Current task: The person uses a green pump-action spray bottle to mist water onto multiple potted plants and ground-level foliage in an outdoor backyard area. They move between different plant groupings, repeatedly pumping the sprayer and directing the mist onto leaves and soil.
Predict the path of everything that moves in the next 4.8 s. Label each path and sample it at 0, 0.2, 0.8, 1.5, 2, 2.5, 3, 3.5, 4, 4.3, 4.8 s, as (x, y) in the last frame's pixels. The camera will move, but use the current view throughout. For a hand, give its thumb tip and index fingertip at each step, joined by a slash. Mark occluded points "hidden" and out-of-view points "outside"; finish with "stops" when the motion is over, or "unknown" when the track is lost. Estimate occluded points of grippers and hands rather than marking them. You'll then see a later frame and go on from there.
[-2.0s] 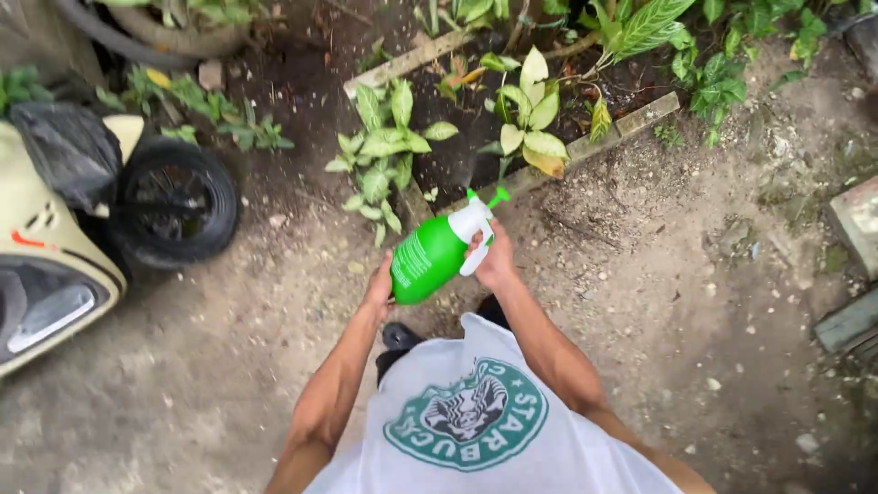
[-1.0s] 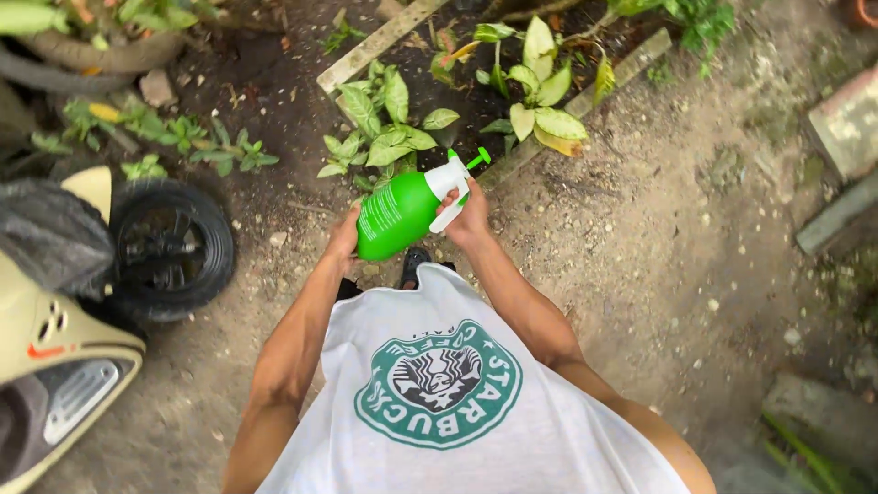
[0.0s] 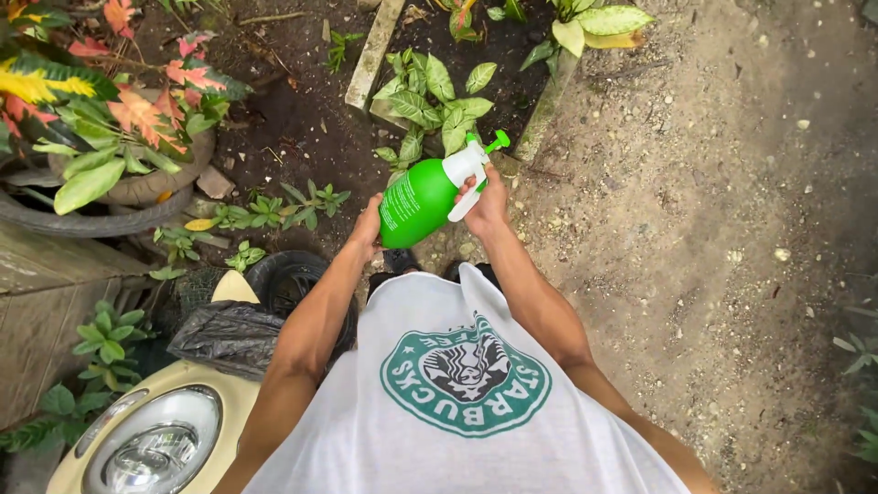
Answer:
green pump spray bottle: (425, 198) (442, 205) (504, 224) (518, 265) (476, 298) (452, 314) (494, 340) (538, 382) (523, 387) (510, 391) (502, 412)
left hand: (385, 189)/(386, 209) (404, 195)/(403, 214) (478, 217)/(468, 222) (412, 252)/(409, 252) (454, 260)/(457, 251) (437, 263)/(445, 248) (477, 283)/(483, 279) (437, 323)/(440, 318) (429, 341)/(431, 335) (411, 346)/(413, 340) (394, 359)/(397, 355)
right hand: (490, 162)/(473, 176) (507, 175)/(491, 188) (565, 189)/(559, 201) (513, 232)/(516, 237) (467, 274)/(482, 276) (476, 294)/(479, 300) (519, 326)/(517, 334) (542, 349)/(542, 354) (532, 360)/(531, 365) (517, 365)/(517, 368) (517, 387)/(517, 386)

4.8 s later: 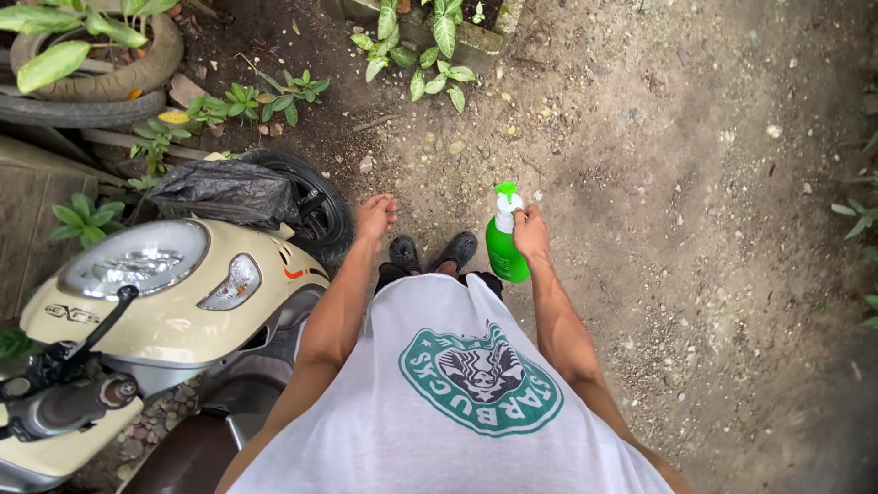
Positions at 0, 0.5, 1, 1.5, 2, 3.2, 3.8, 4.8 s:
green pump spray bottle: (506, 242) (516, 250) (545, 267) (541, 259) (476, 220) (412, 188) (403, 188) (421, 147)
left hand: (390, 196)/(392, 195) (419, 182)/(420, 181) (442, 217)/(442, 215) (440, 235)/(438, 231) (399, 231)/(399, 228) (344, 204)/(345, 200) (343, 202)/(345, 199) (347, 182)/(348, 180)
right hand: (519, 208)/(519, 215) (532, 218)/(531, 225) (556, 232)/(554, 237) (546, 226)/(546, 232) (477, 186)/(481, 194) (403, 149)/(411, 157) (394, 152)/(403, 160) (433, 106)/(435, 116)

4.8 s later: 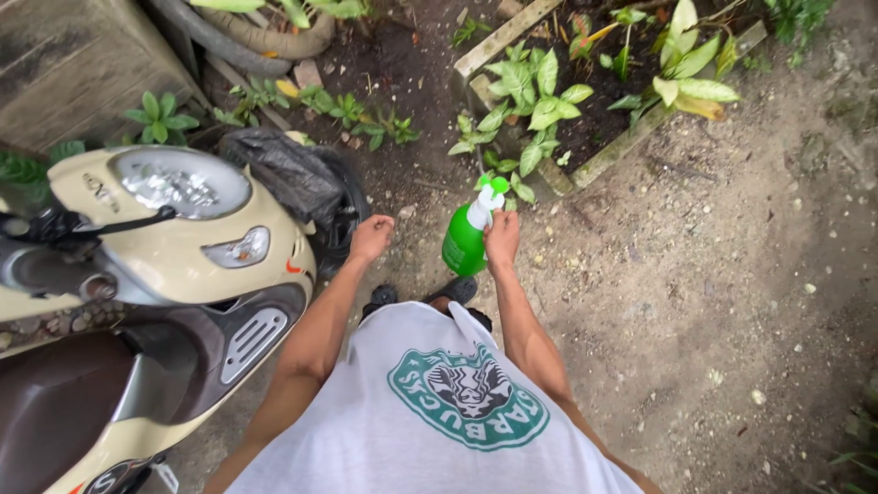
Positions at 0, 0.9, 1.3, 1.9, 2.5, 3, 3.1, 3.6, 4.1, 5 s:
green pump spray bottle: (468, 235) (556, 183) (553, 118) (520, 23) outside outside outside outside outside outside
left hand: (391, 223)/(392, 222) (492, 169)/(494, 168) (491, 131)/(491, 132) outside/(475, 43) outside/(472, 10) outside outside outside outside outside
right hand: (497, 211)/(494, 218) (594, 172)/(587, 178) (599, 113)/(593, 120) (587, 22)/(579, 28) outside outside outside outside outside outside

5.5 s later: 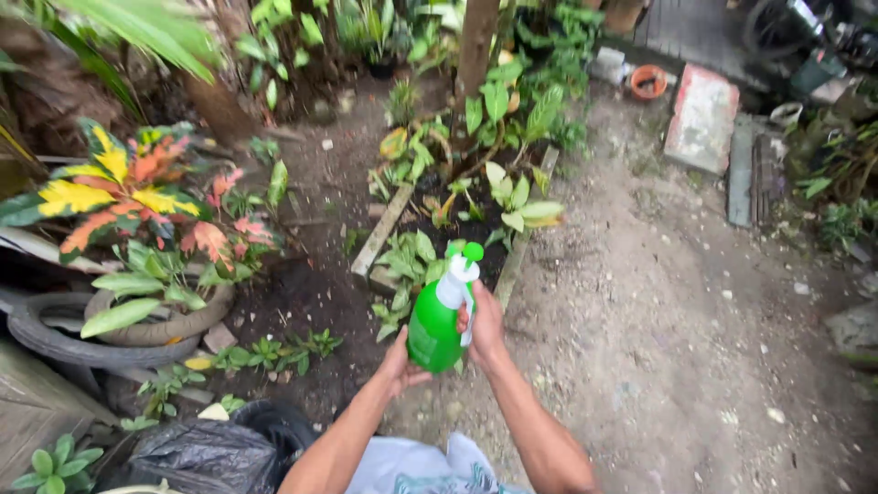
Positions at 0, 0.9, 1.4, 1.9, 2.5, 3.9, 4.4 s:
green pump spray bottle: (439, 320) (479, 273) (483, 289) (485, 295) (488, 295) (597, 279) (607, 277)
left hand: (409, 324)/(417, 340) (426, 250)/(433, 250) (428, 262)/(437, 260) (427, 270)/(437, 266) (429, 269)/(437, 265) (528, 252)/(528, 255) (532, 249)/(530, 254)
right hand: (477, 281)/(464, 300) (564, 293)/(531, 305) (572, 305)/(540, 320) (577, 311)/(544, 327) (591, 319)/(550, 329) (750, 309)/(691, 317) (766, 311)/(703, 321)

